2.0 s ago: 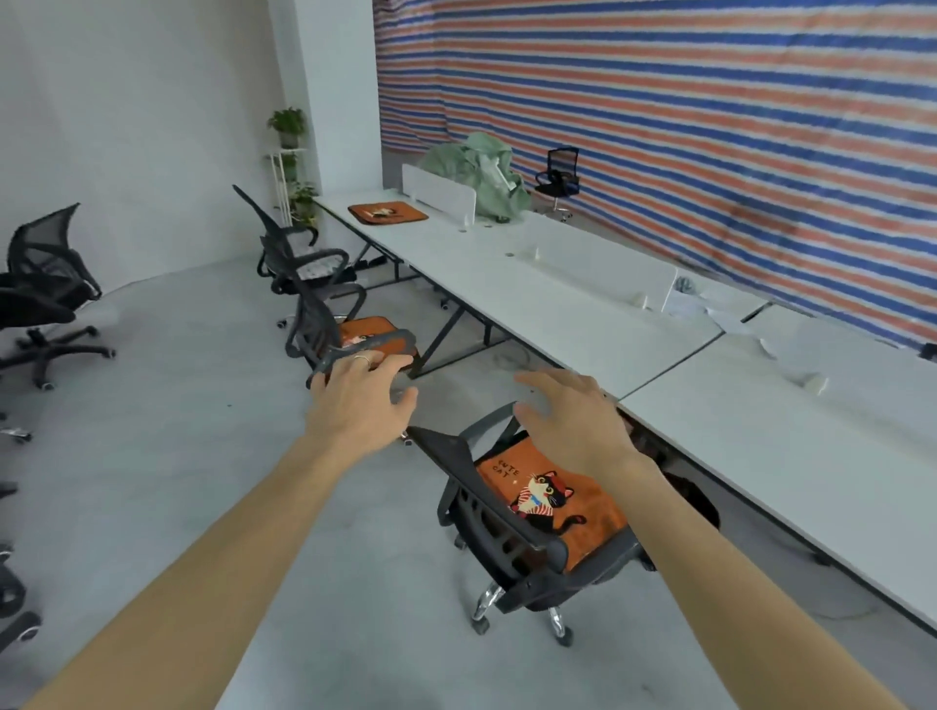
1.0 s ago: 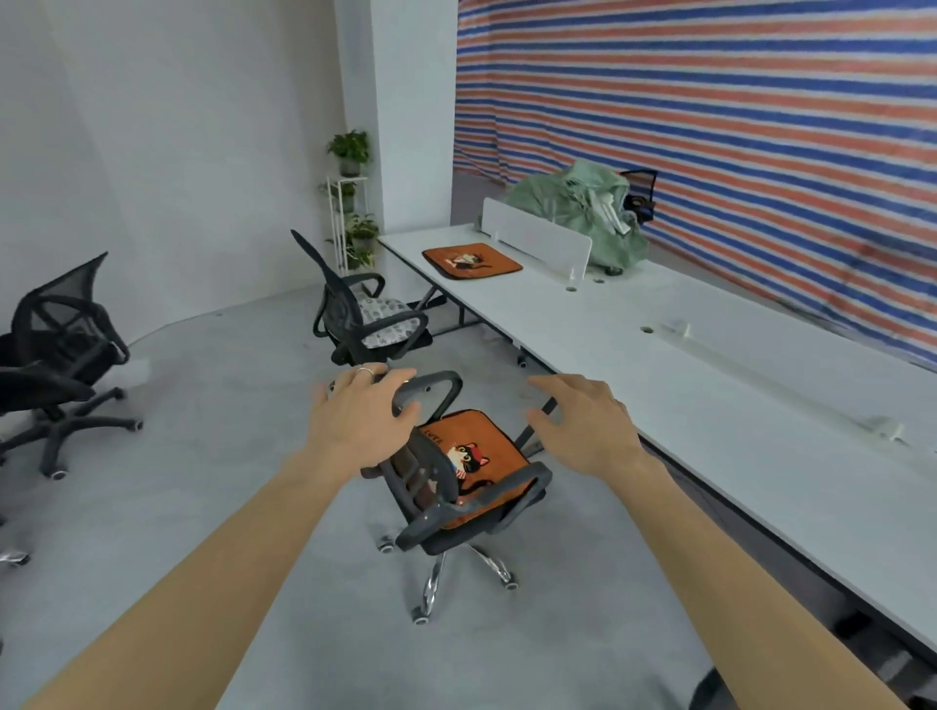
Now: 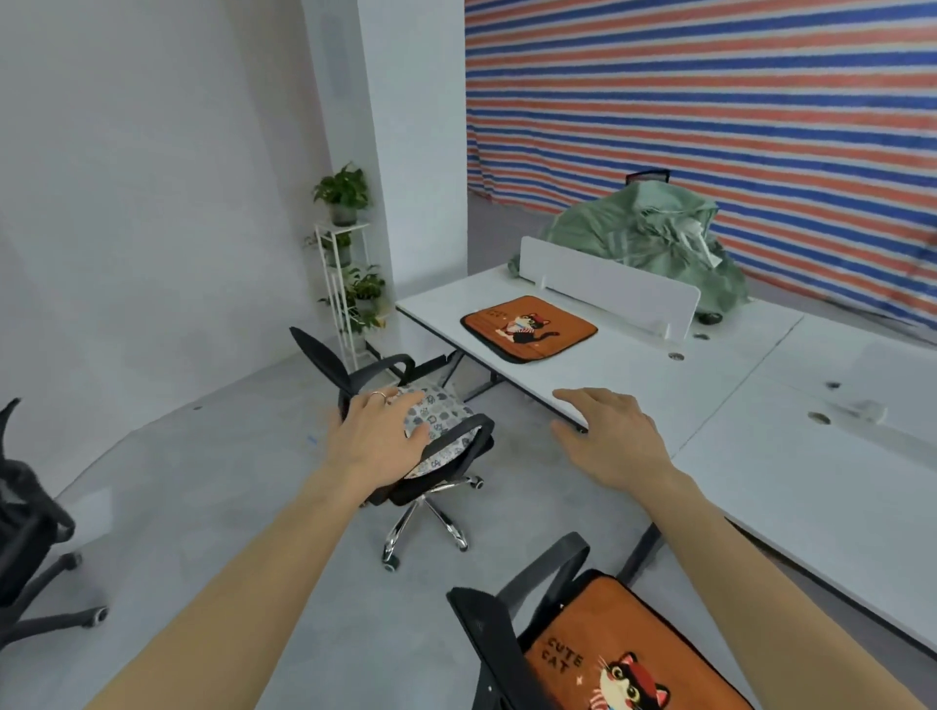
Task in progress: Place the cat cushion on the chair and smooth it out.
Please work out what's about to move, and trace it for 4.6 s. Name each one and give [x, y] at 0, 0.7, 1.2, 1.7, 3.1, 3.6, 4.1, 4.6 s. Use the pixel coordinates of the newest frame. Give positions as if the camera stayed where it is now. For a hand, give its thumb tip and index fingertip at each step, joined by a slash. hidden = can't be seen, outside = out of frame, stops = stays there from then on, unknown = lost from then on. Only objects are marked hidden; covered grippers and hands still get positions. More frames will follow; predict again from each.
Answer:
orange cat cushion: [529, 326] [529, 326] [529, 326] [529, 326] [525, 323] [552, 352] [589, 397] [596, 429]
left hand: [424, 415]/[421, 385] [429, 309]/[437, 295] [496, 317]/[503, 309] [532, 342]/[536, 338] [527, 321]/[531, 318] [559, 340]/[564, 336] [562, 351]/[561, 359] [565, 369]/[558, 364]
right hand: [558, 419]/[556, 388] [520, 330]/[532, 317] [566, 332]/[578, 327] [587, 363]/[597, 365] [575, 385]/[597, 385] [584, 339]/[585, 343] [623, 384]/[629, 386] [637, 422]/[646, 431]

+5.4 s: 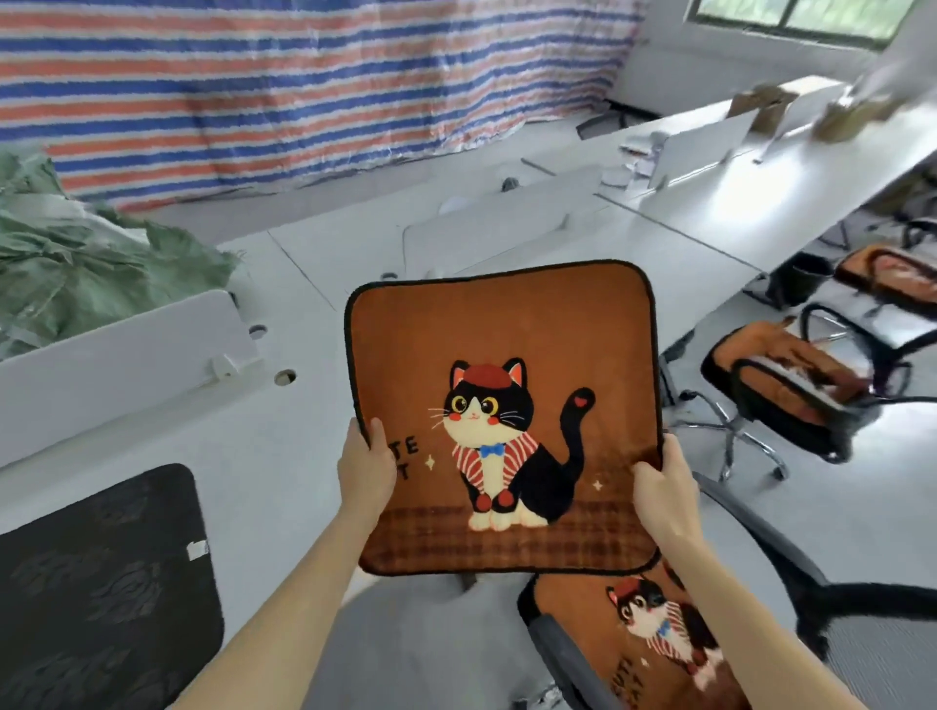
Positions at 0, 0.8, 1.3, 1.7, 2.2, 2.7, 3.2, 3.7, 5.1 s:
orange cat cushion: [502, 425] outside outside outside outside outside outside outside outside
left hand: [373, 413]/[371, 407] outside outside outside outside outside outside outside outside
right hand: [646, 468]/[633, 440] outside outside outside outside outside outside outside outside

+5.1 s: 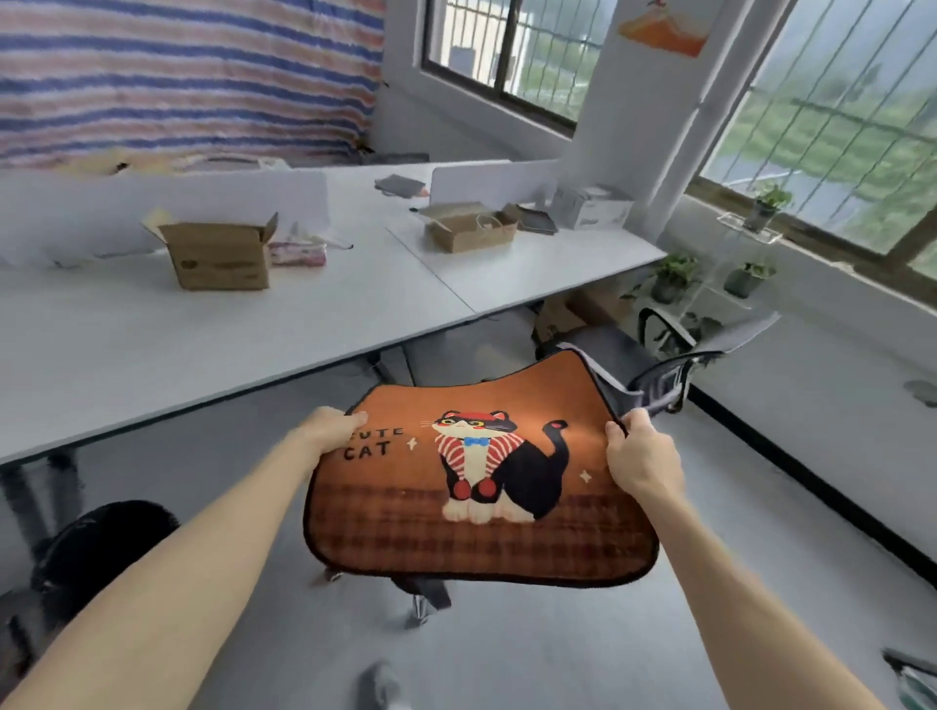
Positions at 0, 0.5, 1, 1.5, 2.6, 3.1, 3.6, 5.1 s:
orange cat cushion: [480, 476] [464, 423] [448, 428] [436, 463] stops
left hand: [369, 412]/[353, 437] [372, 424]/[353, 435] [367, 446]/[367, 452] [375, 496]/[363, 506] [395, 444]/[367, 430] [389, 449]/[357, 440] [418, 474]/[391, 464] [374, 486]/[363, 492]
right hand: [614, 422]/[622, 428] [526, 371]/[543, 373] [493, 381]/[491, 380] [486, 431]/[482, 424] [413, 418]/[413, 404] [414, 409]/[419, 398] [451, 449]/[454, 428] [473, 432]/[477, 430]

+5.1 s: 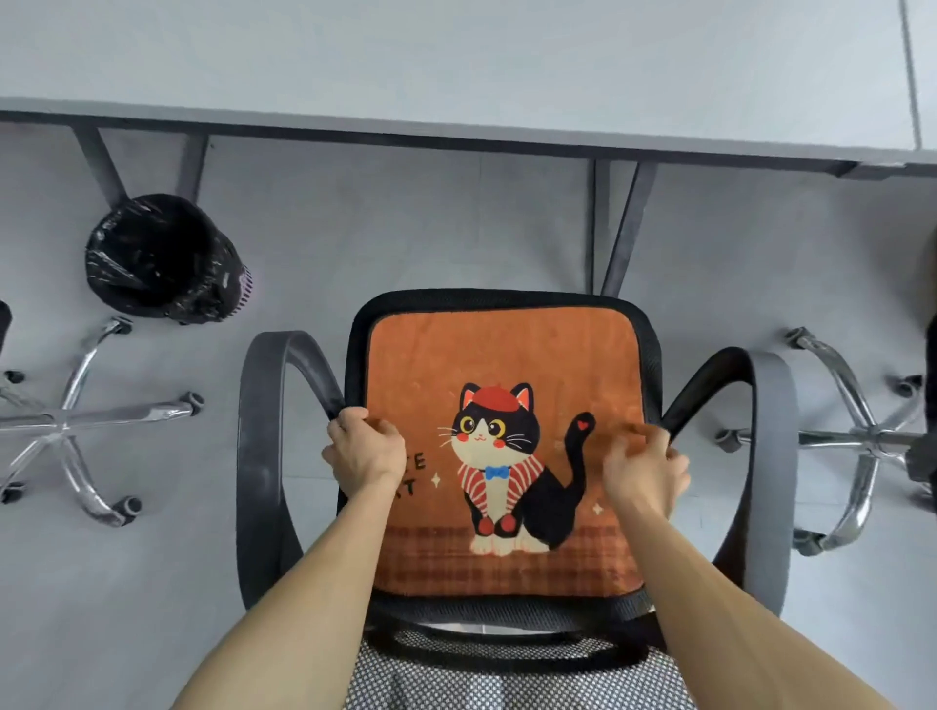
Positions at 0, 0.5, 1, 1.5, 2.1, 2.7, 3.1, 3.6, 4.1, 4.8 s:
left hand: [379, 422]/[362, 415] [363, 419]/[357, 421] [358, 403]/[358, 409] [362, 394]/[360, 400] [365, 406]/[357, 391] [336, 485]/[359, 453] unknown
right hand: [625, 440]/[640, 434] [642, 442]/[654, 446] [644, 431]/[650, 436] [645, 433]/[649, 438] [645, 449]/[642, 429] [600, 588]/[572, 535] unknown

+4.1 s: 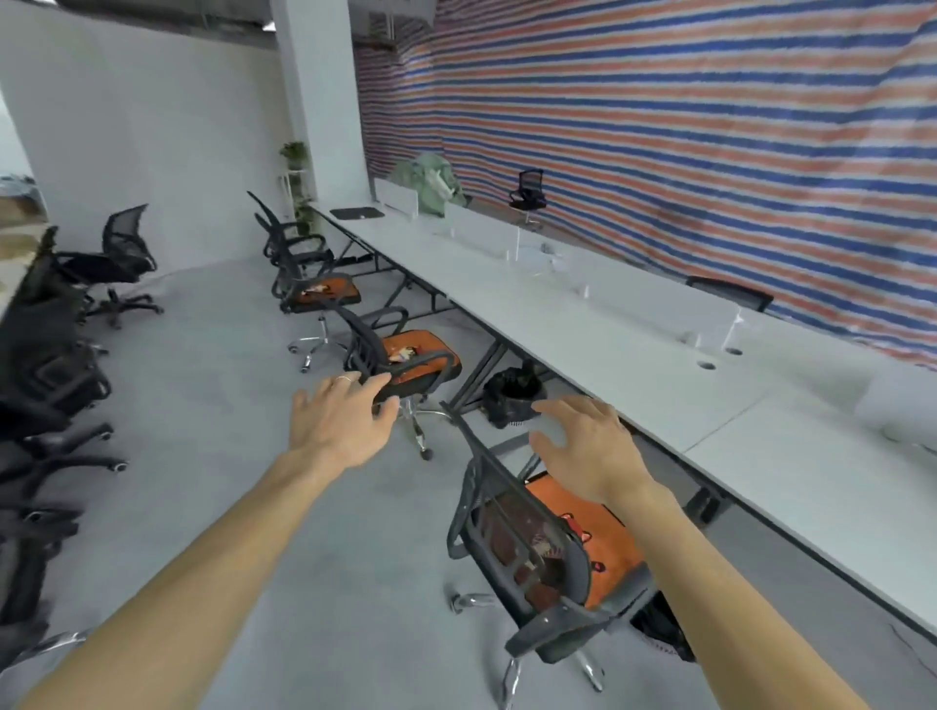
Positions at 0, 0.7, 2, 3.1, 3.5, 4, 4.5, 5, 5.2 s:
left hand: [393, 395]/[387, 370] [305, 260]/[302, 248] [238, 204]/[238, 200] [245, 191]/[249, 190] [255, 189]/[261, 188] [288, 190]/[295, 191] [323, 200]/[329, 201] [346, 215]/[352, 214] [347, 219]/[353, 217]
right hand: [536, 432]/[533, 401] [391, 269]/[392, 260] [276, 203]/[278, 203] [265, 196]/[269, 198] [269, 192]/[273, 194] [295, 191]/[300, 192] [332, 204]/[337, 207] [354, 221]/[363, 222] [353, 221]/[362, 222]

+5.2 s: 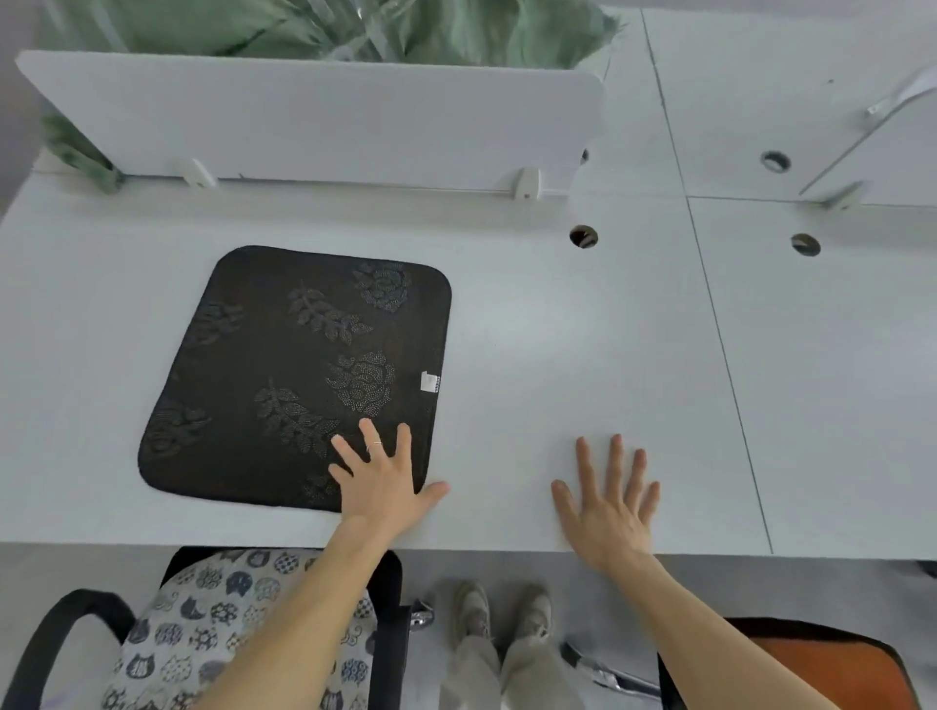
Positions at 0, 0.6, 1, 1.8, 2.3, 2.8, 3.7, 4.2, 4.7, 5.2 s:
orange cat cushion with black underside: [302, 376] [315, 357] [515, 359] [493, 439] [501, 453] [602, 478] hidden hidden hidden hidden
left hand: [443, 478]/[396, 421] [390, 377]/[390, 343] [417, 374]/[421, 350] [395, 440]/[355, 413] [371, 431]/[360, 423] [454, 365]/[465, 397] unknown
right hand: [559, 483]/[588, 441] [552, 487]/[585, 441] [622, 417]/[607, 455] [595, 448]/[642, 422] [622, 435]/[633, 434] [833, 484]/[802, 494] unknown

